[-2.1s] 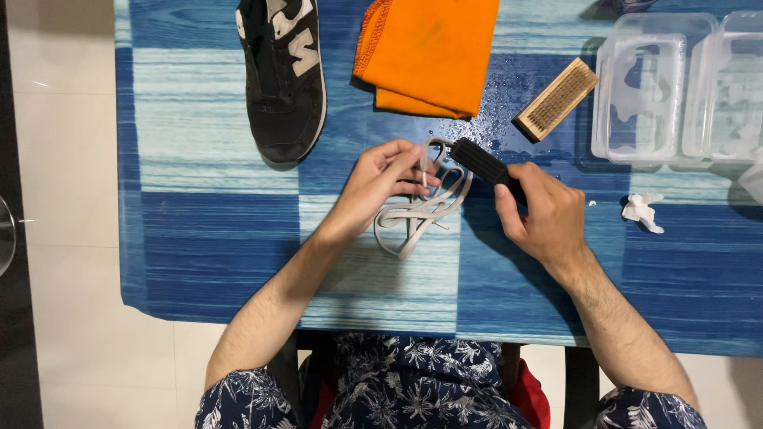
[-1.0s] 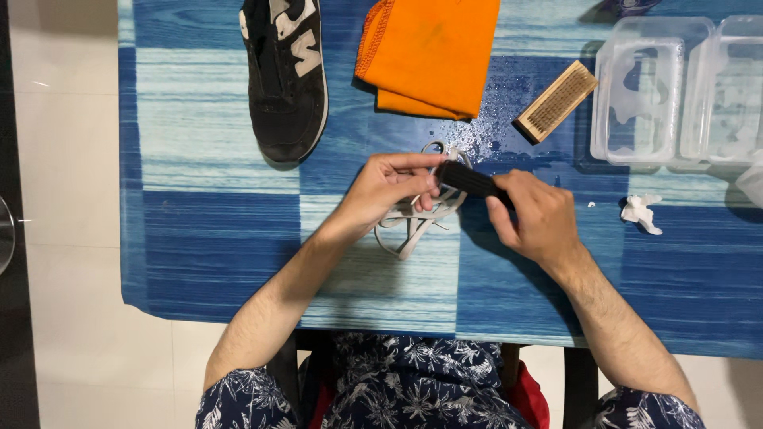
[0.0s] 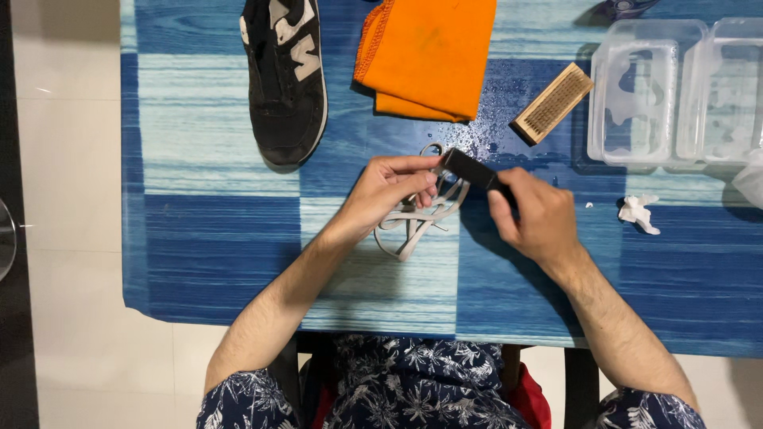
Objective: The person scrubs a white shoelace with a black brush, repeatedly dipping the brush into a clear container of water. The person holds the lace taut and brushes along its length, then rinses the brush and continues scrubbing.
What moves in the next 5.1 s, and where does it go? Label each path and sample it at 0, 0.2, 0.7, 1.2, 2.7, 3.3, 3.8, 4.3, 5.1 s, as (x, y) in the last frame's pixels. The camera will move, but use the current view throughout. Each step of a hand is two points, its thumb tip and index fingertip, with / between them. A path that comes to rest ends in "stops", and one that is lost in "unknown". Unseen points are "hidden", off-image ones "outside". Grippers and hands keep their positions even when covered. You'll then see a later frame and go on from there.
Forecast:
black brush: (483, 176) (492, 166) (486, 169) (490, 173) (487, 173) (480, 177) (488, 169) (492, 160) (492, 164)
right hand: (492, 194)/(497, 180) (504, 184)/(506, 174) (494, 186)/(500, 174) (498, 190)/(503, 177) (495, 190)/(500, 176) (488, 192)/(494, 180) (498, 188)/(501, 177) (501, 179)/(506, 171) (501, 181)/(506, 175)

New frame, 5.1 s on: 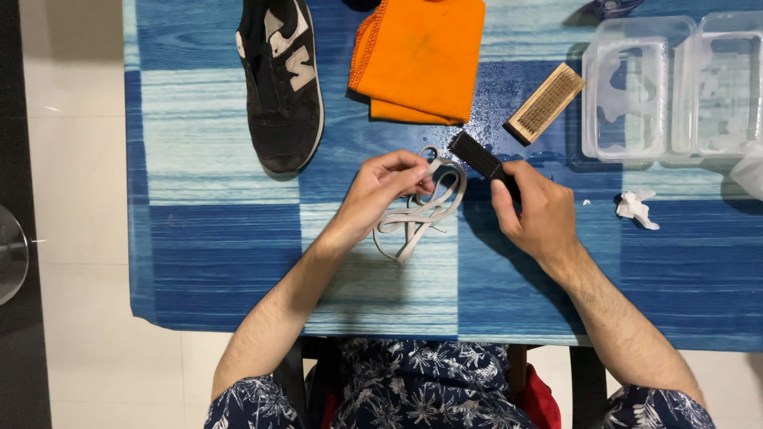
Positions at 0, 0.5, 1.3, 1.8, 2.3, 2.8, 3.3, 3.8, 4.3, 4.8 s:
black brush: (486, 164) (486, 174) (483, 171) (477, 172) (481, 175) (477, 172) (476, 182) (486, 163) stops
left hand: (424, 170)/(431, 163) (431, 179)/(435, 156) (427, 181)/(422, 136) (429, 185)/(425, 137) (429, 183)/(427, 138) (432, 187)/(432, 139) (429, 184)/(428, 137) (432, 187)/(433, 141) stops
right hand: (496, 181)/(501, 175) (497, 187)/(501, 182) (489, 189)/(496, 176) (483, 189)/(489, 177) (488, 193)/(495, 179) (485, 188)/(492, 176) (485, 196)/(493, 184) (493, 182)/(501, 168) stops

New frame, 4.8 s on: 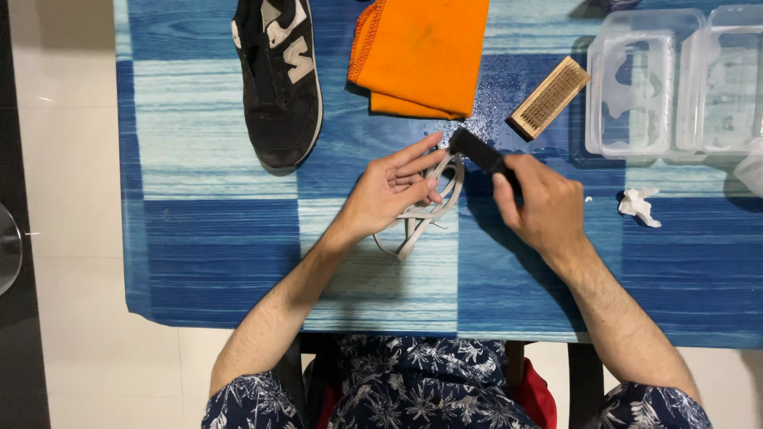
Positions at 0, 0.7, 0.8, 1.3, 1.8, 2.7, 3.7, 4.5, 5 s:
black brush: (489, 158) (494, 157) (486, 171) (501, 150) (493, 154) (488, 157) (477, 168) (491, 160) (488, 158)
left hand: (433, 185)/(438, 136) (432, 183)/(438, 136) (433, 184)/(435, 132) (435, 187)/(441, 133) (434, 187)/(440, 134) (427, 179)/(434, 133) (431, 180)/(438, 163) (429, 172)/(436, 151) (428, 174)/(436, 154)
right hand: (495, 177)/(502, 165) (502, 175)/(509, 165) (493, 188)/(502, 176) (511, 168)/(517, 157) (500, 172)/(508, 162) (496, 174)/(506, 161) (487, 186)/(493, 175) (500, 182)/(506, 169) (497, 180)/(502, 170)

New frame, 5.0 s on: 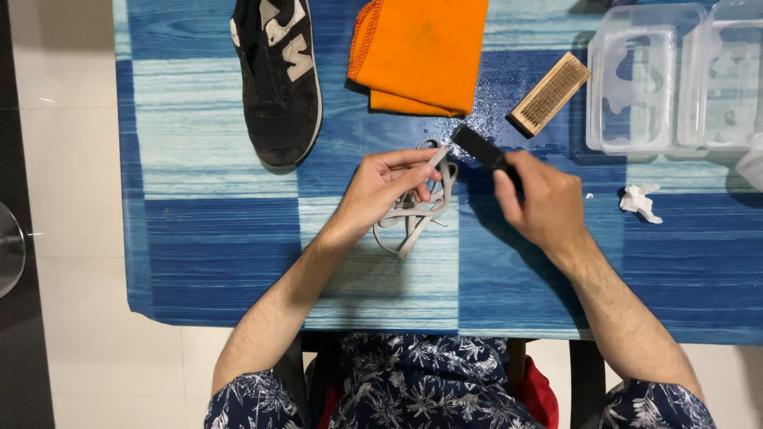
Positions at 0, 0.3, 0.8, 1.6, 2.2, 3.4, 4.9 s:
black brush: (489, 155) (480, 165) (480, 171) (489, 164) stops

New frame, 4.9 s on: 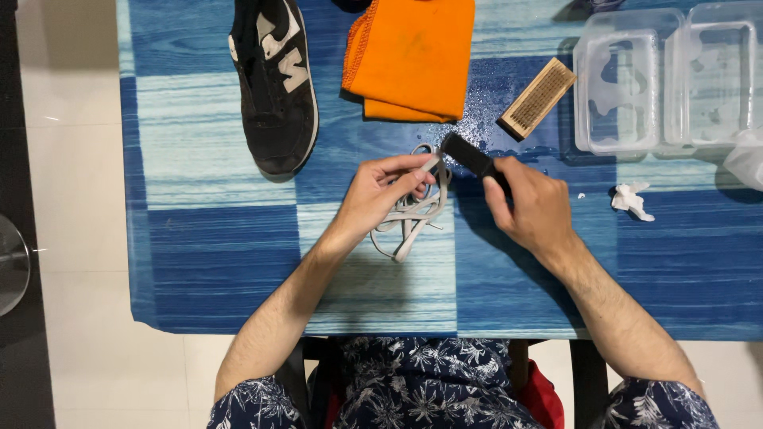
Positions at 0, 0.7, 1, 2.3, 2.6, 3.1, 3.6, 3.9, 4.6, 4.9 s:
black brush: (479, 163) (484, 158) (478, 166) (477, 170) (477, 169) (470, 170) (467, 182) (474, 175) (477, 172) (474, 178)
left hand: (423, 173)/(431, 156) (418, 170)/(426, 156) (420, 170)/(424, 166) (423, 177)/(420, 132) (422, 176)/(420, 133) (423, 178)/(423, 134) (421, 177)/(425, 136) (424, 181)/(427, 134) stops
right hand: (488, 182)/(494, 170) (492, 178)/(499, 171) (490, 184)/(495, 180) (485, 187)/(493, 174) (486, 187)/(494, 175) (479, 185)/(485, 173) (476, 195)/(481, 182) (482, 189)/(489, 177) stops

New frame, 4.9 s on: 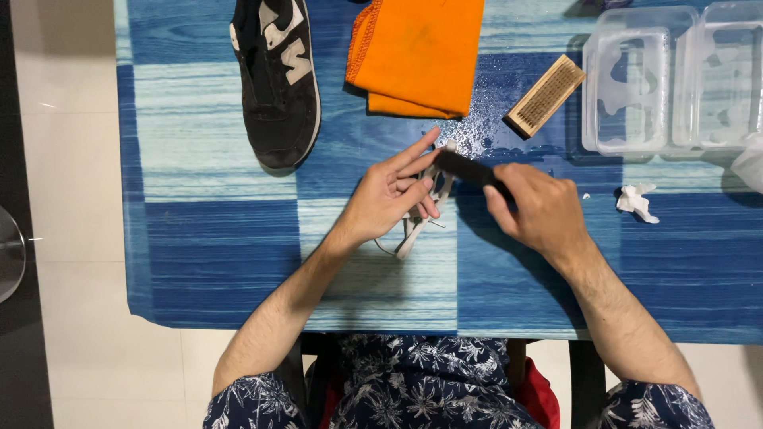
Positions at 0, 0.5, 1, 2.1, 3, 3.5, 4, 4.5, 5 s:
black brush: (478, 175) (480, 178) (485, 162) (476, 180) (487, 163) (499, 152) (493, 153) (476, 177) (492, 157)
right hand: (485, 189)/(494, 177) (488, 192)/(496, 180) (493, 180)/(501, 167) (486, 194)/(492, 180) (496, 181)/(502, 171) (506, 173)/(514, 163) (500, 172)/(509, 163) (487, 190)/(494, 177) (497, 176)/(509, 164)

